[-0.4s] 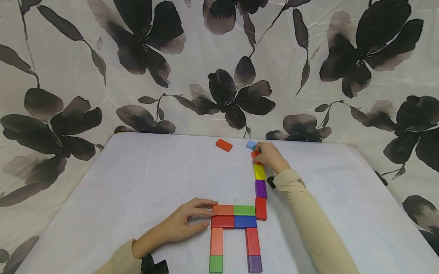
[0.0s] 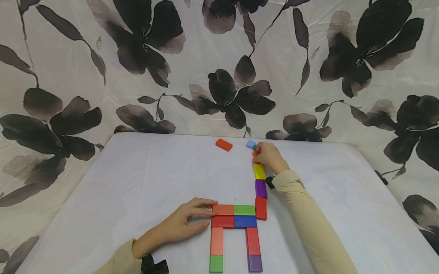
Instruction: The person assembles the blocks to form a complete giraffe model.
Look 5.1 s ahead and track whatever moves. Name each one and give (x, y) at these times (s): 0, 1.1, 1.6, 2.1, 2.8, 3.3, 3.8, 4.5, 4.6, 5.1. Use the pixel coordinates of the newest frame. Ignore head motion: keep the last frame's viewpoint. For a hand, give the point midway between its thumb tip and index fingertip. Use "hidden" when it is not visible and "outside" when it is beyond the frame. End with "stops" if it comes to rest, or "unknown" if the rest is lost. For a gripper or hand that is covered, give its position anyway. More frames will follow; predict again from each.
right hand: (248, 156) (248, 156) (247, 156) (250, 151) (243, 145) (243, 148) (248, 148) (252, 148) (252, 149) (253, 142)

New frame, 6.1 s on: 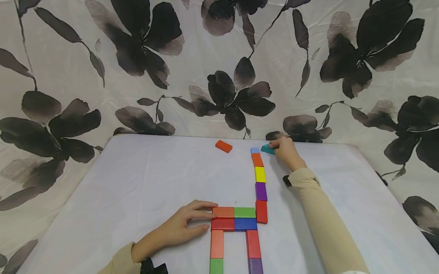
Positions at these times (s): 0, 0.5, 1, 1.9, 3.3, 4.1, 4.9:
orange rectangular block: (224, 146) (224, 146) (224, 146) (224, 146) (224, 146) (221, 148) (192, 185)
left hand: (207, 220) (207, 221) (207, 220) (207, 220) (210, 165) (212, 152) (184, 190)
right hand: (266, 147) (265, 150) (264, 150) (261, 143) (245, 224) unknown

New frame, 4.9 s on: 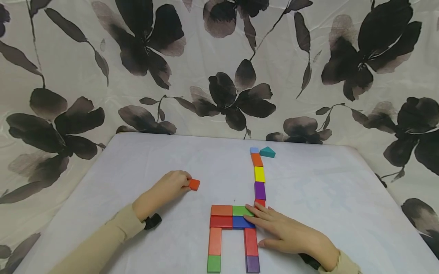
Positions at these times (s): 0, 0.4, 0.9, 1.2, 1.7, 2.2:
orange rectangular block: (192, 184) (187, 209) (193, 216) (197, 213) stops
left hand: (184, 188) (178, 217) (183, 223) (188, 220) (192, 219) (193, 219)

